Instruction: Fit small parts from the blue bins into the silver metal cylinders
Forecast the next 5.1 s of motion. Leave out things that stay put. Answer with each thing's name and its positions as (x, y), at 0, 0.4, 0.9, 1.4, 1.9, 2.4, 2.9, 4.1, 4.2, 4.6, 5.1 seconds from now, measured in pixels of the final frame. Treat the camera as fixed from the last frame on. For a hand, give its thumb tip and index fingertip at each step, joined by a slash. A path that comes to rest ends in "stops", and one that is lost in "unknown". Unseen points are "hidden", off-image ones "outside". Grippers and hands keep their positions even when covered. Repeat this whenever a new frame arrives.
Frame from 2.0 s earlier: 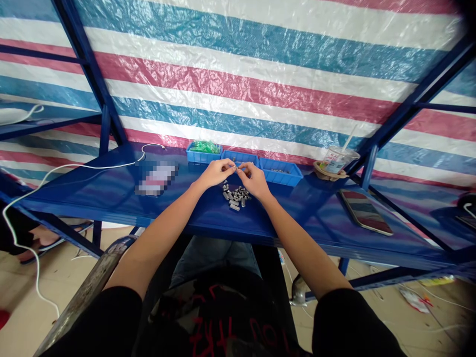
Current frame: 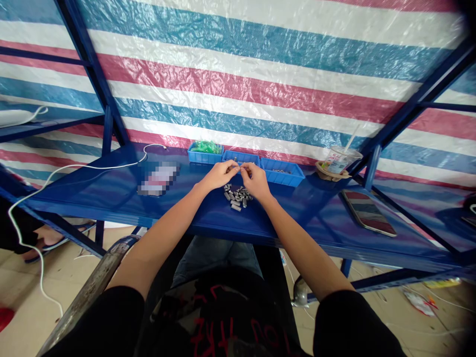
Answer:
left hand: (239, 169)/(239, 171) (237, 168)/(238, 169) (233, 181)/(233, 177) (234, 172)/(234, 174) (237, 173)/(239, 169) (238, 171)/(238, 172) (238, 173)/(238, 175) (238, 169)/(240, 169) (239, 171)/(241, 168) (239, 171)/(240, 173) (239, 184)/(241, 187)
right hand: (241, 169)/(239, 171) (240, 170)/(239, 168) (270, 160)/(270, 160) (237, 174)/(238, 173) (242, 170)/(240, 173) (242, 171)/(239, 177) (242, 171)/(240, 179) (242, 169)/(240, 174) (243, 168)/(241, 175) (241, 172)/(240, 172) (280, 162)/(279, 163)

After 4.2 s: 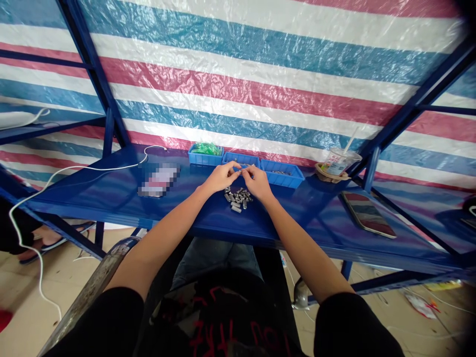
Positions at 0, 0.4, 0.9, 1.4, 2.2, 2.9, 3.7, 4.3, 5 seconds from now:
left hand: (239, 172)/(242, 169) (240, 173)/(240, 175) (239, 186)/(241, 189) (241, 185)/(240, 190) (232, 176)/(235, 177) (236, 177)/(241, 172) (236, 172)/(237, 177) (235, 173)/(233, 180) (236, 174)/(241, 171)
right hand: (243, 170)/(241, 176) (242, 173)/(240, 173) (280, 164)/(279, 164) (253, 169)/(252, 172) (238, 179)/(238, 181) (241, 173)/(240, 178) (238, 177)/(238, 176) (237, 179)/(237, 182) (242, 175)/(241, 180)

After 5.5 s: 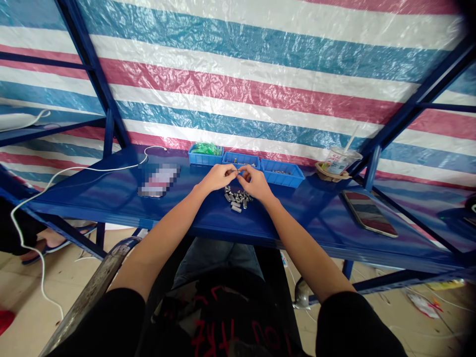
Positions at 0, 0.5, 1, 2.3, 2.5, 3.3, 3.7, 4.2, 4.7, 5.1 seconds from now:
left hand: (237, 173)/(237, 176) (239, 175)/(243, 170) (238, 174)/(240, 173) (229, 185)/(243, 182) (227, 185)/(240, 182) (231, 189)/(235, 188) (234, 182)/(233, 183) (234, 178)/(234, 181) (236, 175)/(237, 177) (238, 176)/(238, 176)
right hand: (239, 176)/(237, 173) (243, 168)/(243, 179) (243, 172)/(242, 172) (242, 181)/(241, 187) (241, 187)/(239, 189) (239, 184)/(238, 186) (239, 184)/(239, 185) (234, 183)/(236, 186) (238, 179)/(240, 182) (238, 179)/(239, 181)

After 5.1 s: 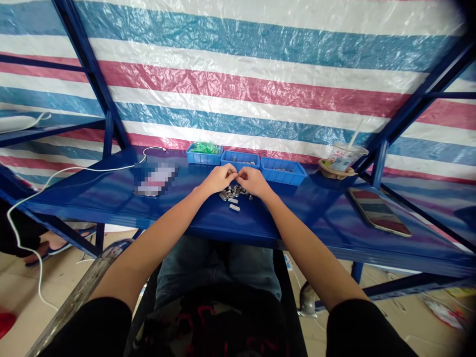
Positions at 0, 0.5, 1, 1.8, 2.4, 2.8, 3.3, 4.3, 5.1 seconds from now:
right hand: (236, 178)/(237, 180) (239, 174)/(238, 177) (238, 175)/(237, 177) (236, 174)/(238, 175) (237, 172)/(237, 173) (236, 171)/(238, 174) (237, 170)/(237, 171) (249, 162)/(249, 169) (235, 171)/(235, 171)

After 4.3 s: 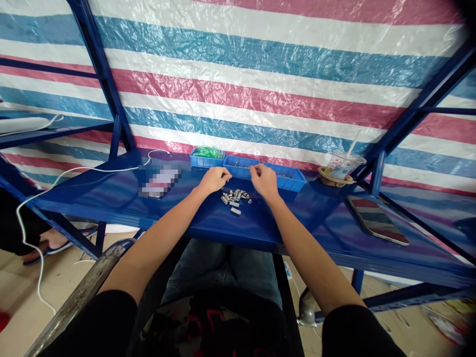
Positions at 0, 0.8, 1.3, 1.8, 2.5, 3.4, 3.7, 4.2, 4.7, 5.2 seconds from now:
small silver metal cylinder: hidden (239, 172) (239, 172) (237, 173) (238, 173) (240, 172) (258, 164) hidden hidden hidden
left hand: (230, 176)/(231, 180) (237, 171)/(238, 172) (237, 173)/(241, 169) (237, 171)/(237, 179) (238, 168)/(238, 177) (237, 174)/(240, 171) (221, 171)/(222, 169) (225, 180)/(229, 179) (235, 174)/(238, 173) (237, 171)/(238, 178)
right hand: (251, 167)/(251, 173) (237, 175)/(237, 175) (239, 172)/(238, 178) (238, 176)/(238, 176) (239, 173)/(239, 175) (238, 173)/(239, 174) (259, 165)/(259, 166) (282, 163)/(281, 162) (237, 175)/(236, 176) (238, 175)/(237, 174)

